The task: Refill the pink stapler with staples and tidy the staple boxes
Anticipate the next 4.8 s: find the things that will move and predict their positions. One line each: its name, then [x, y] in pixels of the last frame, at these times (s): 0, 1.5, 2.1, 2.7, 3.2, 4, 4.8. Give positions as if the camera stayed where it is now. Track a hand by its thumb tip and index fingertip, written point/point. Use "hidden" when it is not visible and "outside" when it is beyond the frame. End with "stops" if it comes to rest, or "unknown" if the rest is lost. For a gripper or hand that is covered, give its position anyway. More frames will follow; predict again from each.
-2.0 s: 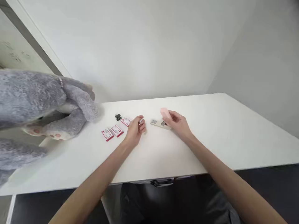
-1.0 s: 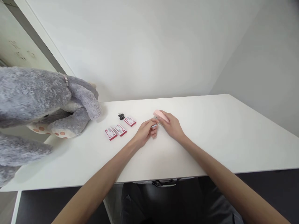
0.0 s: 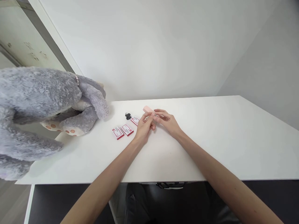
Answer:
red and white staple box: [135, 121] hidden [144, 111] [153, 116] [154, 118] [153, 126] [154, 127]
left hand: [156, 113]/[154, 115] [141, 121]/[136, 113] [146, 115]/[142, 108] [156, 119]/[151, 112] [160, 121]/[152, 112] [156, 119]/[156, 113] [151, 109]/[161, 118]
right hand: [154, 118]/[153, 114] [158, 113]/[154, 113] [160, 111]/[156, 110] [162, 109]/[159, 109] [162, 110]/[159, 109] [160, 115]/[156, 117] [156, 119]/[153, 115]

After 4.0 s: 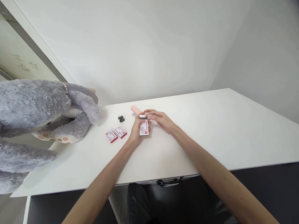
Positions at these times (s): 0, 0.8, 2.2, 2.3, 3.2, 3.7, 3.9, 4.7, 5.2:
red and white staple box: [144, 127] [145, 128] [145, 129] [145, 129] [132, 128] [124, 127] stops
left hand: [146, 120]/[146, 114] [140, 111]/[151, 118] [148, 118]/[149, 126] [147, 118]/[149, 124] [131, 117]/[130, 114] [147, 129]/[150, 125] [142, 126]/[143, 121] [153, 133]/[155, 131] [152, 133]/[154, 132]
right hand: [149, 116]/[146, 118] [146, 120]/[143, 117] [148, 116]/[146, 121] [148, 116]/[145, 119] [152, 112]/[151, 114] [152, 114]/[151, 115] [152, 114]/[151, 115] [153, 119]/[160, 121] [153, 122]/[160, 122]

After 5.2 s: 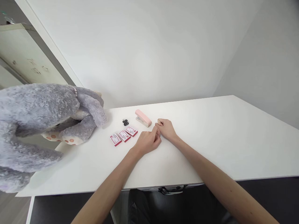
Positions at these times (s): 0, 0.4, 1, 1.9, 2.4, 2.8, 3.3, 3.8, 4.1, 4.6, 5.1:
pink stapler: [143, 118] [143, 118] [143, 118] [143, 118] [143, 118] [143, 118] [150, 120] [153, 120] stops
left hand: [157, 138]/[158, 136] [157, 137]/[158, 137] [156, 137]/[157, 136] [153, 133]/[154, 132] [148, 130]/[144, 121] [149, 130]/[147, 121] [153, 133]/[153, 122] [146, 126]/[145, 121] [147, 125]/[147, 119] [150, 126]/[149, 119] [150, 126]/[148, 120]
right hand: [158, 127]/[165, 126] [158, 127]/[164, 126] [157, 127]/[164, 126] [156, 128]/[163, 128] [156, 128]/[161, 128] [156, 127]/[161, 128] [155, 124]/[157, 114] [153, 122]/[154, 117] [154, 120]/[154, 118] [154, 118]/[153, 118] [154, 118]/[153, 118]

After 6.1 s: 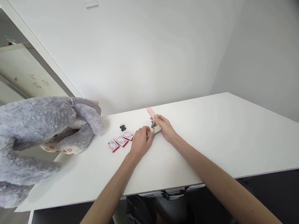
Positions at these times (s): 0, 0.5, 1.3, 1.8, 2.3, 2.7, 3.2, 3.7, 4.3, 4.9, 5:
pink stapler: [154, 123] [159, 128] [158, 131] [169, 127] stops
red and white staple box: [128, 136] [128, 136] hidden hidden hidden [138, 132] [143, 135] [148, 132] [150, 129] [143, 128] [142, 128]
left hand: [152, 132]/[150, 132] [153, 135]/[151, 133] [135, 128]/[135, 124] [135, 132]/[131, 125] [134, 130]/[131, 122] [144, 130]/[136, 127] [150, 136]/[142, 129] [146, 127]/[144, 124] [145, 127]/[143, 121] [134, 121]/[138, 127] [133, 121]/[137, 128]
right hand: [155, 115]/[152, 117] [166, 109]/[164, 113] [174, 114]/[171, 114] [174, 113]/[171, 113] [160, 117]/[155, 117] [146, 127]/[148, 131] [142, 135]/[139, 130] [148, 124]/[147, 133] [150, 120]/[145, 131] [148, 124]/[143, 131] [147, 125]/[142, 130]

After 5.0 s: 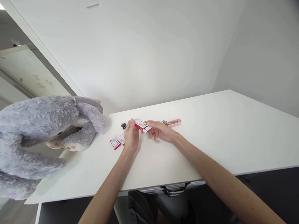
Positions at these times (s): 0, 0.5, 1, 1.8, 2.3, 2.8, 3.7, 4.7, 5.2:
red and white staple box: [143, 126] [139, 125] [137, 125] [134, 125] [135, 124] [139, 124] [132, 127] hidden hidden
small strip of metal staples: hidden hidden hidden [147, 120] [143, 124] [147, 122] [144, 126] [148, 122] [148, 121]
left hand: [133, 119]/[138, 126] [131, 119]/[135, 124] [129, 119]/[133, 122] [127, 119]/[131, 121] [128, 119]/[131, 121] [134, 119]/[135, 119] [135, 124]/[133, 120] [140, 129]/[141, 124] [135, 131]/[137, 125]
right hand: [147, 123]/[142, 127] [149, 120]/[148, 127] [145, 126]/[143, 128] [148, 121]/[148, 123] [146, 123]/[145, 124] [147, 121]/[146, 123] [146, 126]/[145, 128] [148, 121]/[148, 124] [149, 120]/[146, 120]

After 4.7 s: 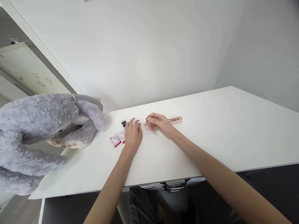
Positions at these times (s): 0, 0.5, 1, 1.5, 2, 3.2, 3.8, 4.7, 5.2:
pink stapler: [170, 121] [170, 121] [170, 121] [170, 121] [170, 121] [170, 121] [162, 124] stops
small strip of metal staples: [147, 119] [148, 118] [156, 117] [146, 159] [146, 159] [154, 146] [171, 113] [169, 116] [168, 117]
left hand: [140, 127]/[141, 122] [135, 128]/[137, 123] [145, 125]/[146, 121] [154, 131]/[154, 133] [148, 127]/[147, 134] [148, 126]/[149, 121] [151, 128]/[151, 123] [152, 129]/[154, 124] [151, 128]/[154, 123]
right hand: [148, 118]/[148, 121] [148, 118]/[146, 118] [155, 111]/[153, 113] [156, 110]/[155, 113] [152, 154]/[148, 152] [156, 147]/[153, 147] [173, 112]/[169, 113] [170, 117]/[167, 116] [170, 118]/[167, 119]

